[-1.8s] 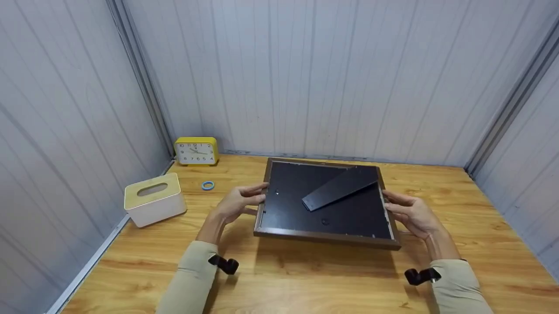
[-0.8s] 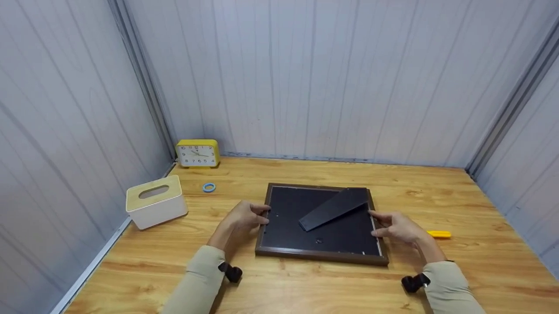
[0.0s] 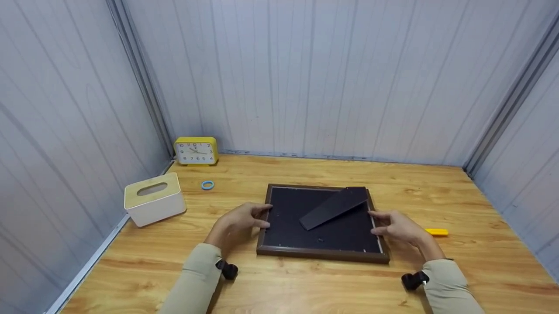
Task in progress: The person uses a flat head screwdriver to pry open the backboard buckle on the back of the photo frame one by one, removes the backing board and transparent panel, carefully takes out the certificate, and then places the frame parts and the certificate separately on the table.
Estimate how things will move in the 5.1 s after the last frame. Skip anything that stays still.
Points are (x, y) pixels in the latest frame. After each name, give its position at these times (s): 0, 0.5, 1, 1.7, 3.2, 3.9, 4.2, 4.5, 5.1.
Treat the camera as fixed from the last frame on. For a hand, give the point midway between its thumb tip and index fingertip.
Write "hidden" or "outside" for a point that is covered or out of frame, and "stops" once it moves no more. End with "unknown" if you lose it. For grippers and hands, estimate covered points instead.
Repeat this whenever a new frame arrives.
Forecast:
yellow-handled flat head screwdriver: (431, 232) (431, 232) (431, 232) (422, 232) (377, 211) (321, 220) (305, 223) (295, 226) (289, 228)
right hand: (367, 219) (372, 213) (412, 220) (425, 230) (378, 210) (322, 220) (307, 224) (297, 226) (292, 229)

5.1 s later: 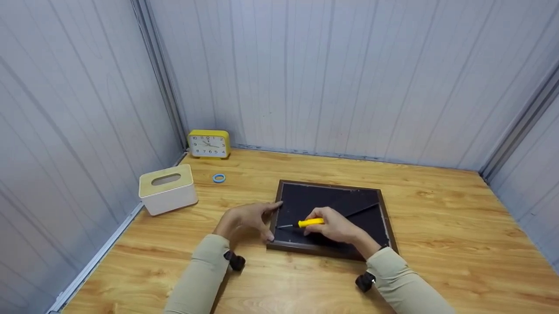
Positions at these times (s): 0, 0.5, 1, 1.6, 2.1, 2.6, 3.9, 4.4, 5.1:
brown photo frame with black backing: (332, 218) (332, 217) (332, 218) (331, 217) (332, 217) (331, 217) (331, 219) (331, 219) (317, 218)
yellow-handled flat head screwdriver: (301, 224) (297, 217) (279, 209) (279, 208) (293, 215) (300, 227) (384, 209) (388, 226) (378, 219)
left hand: (276, 218) (277, 218) (277, 224) (278, 224) (276, 219) (277, 218) (276, 218) (276, 217) (261, 200)
right hand: (302, 225) (294, 218) (272, 208) (273, 208) (289, 216) (300, 229) (378, 220) (384, 230) (371, 228)

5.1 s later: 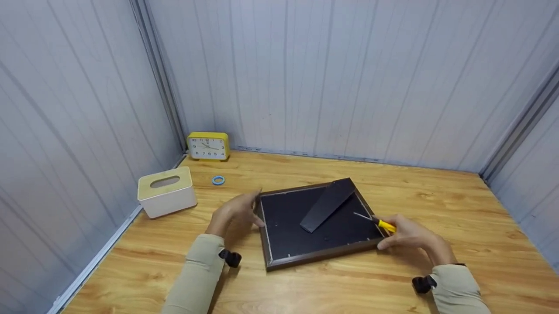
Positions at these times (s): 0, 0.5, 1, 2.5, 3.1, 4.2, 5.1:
brown photo frame with black backing: (317, 221) (319, 220) (318, 236) (333, 223) (338, 224) stops
yellow-handled flat head screwdriver: (378, 222) (383, 217) (374, 213) (374, 235) (374, 228) (329, 245) (327, 242)
left hand: (261, 203) (269, 212) (262, 217) (291, 225) stops
right hand: (371, 231) (375, 220) (368, 221) (374, 237) (378, 232) (330, 243) (327, 243)

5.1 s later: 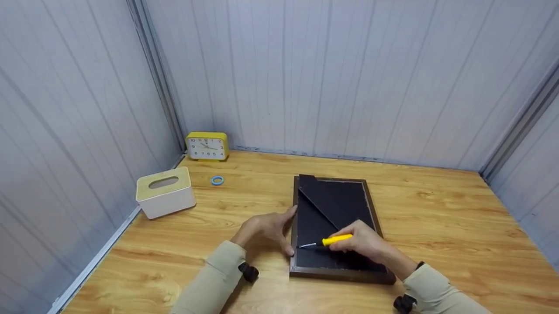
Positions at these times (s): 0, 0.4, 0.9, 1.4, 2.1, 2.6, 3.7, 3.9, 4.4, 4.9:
yellow-handled flat head screwdriver: (326, 242) (323, 238) (309, 224) (308, 226) (322, 187) (324, 191) (321, 191) stops
right hand: (326, 243) (320, 238) (301, 231) (302, 233) (321, 189) (321, 190) (321, 193) stops

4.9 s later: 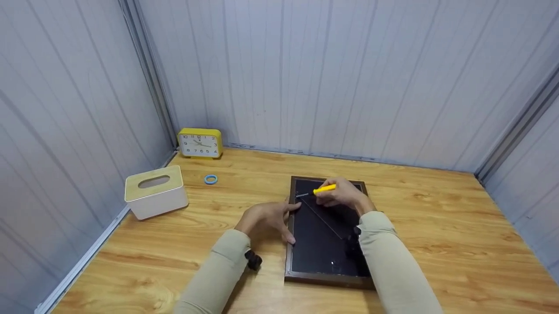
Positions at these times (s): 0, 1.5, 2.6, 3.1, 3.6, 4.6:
yellow-handled flat head screwdriver: (316, 192) (314, 185) (306, 184) (330, 203) (374, 210) (391, 229)
left hand: (296, 220) (297, 220) (297, 218) (297, 219) (297, 219) (284, 212)
right hand: (314, 194) (309, 187) (301, 185) (330, 206) (364, 219) (379, 232)

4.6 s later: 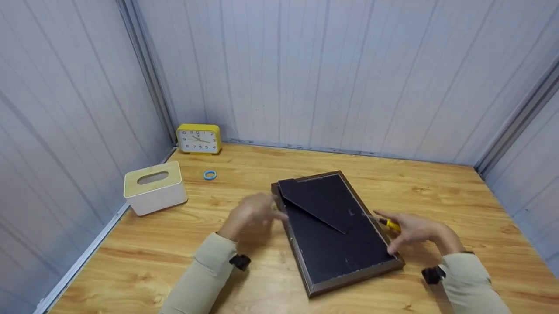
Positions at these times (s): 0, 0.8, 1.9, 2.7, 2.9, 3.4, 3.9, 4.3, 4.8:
brown photo frame with black backing: (330, 228) (333, 235) (342, 228) stops
yellow-handled flat head screwdriver: (389, 223) (398, 208) (396, 212) (401, 213) (400, 210) (360, 194) (334, 186) (320, 192) (314, 197)
left hand: (282, 207) (272, 216) (286, 212) stops
right hand: (377, 226) (386, 212) (392, 218) (394, 217) (391, 213) (359, 197) (330, 186) (316, 193) (312, 197)

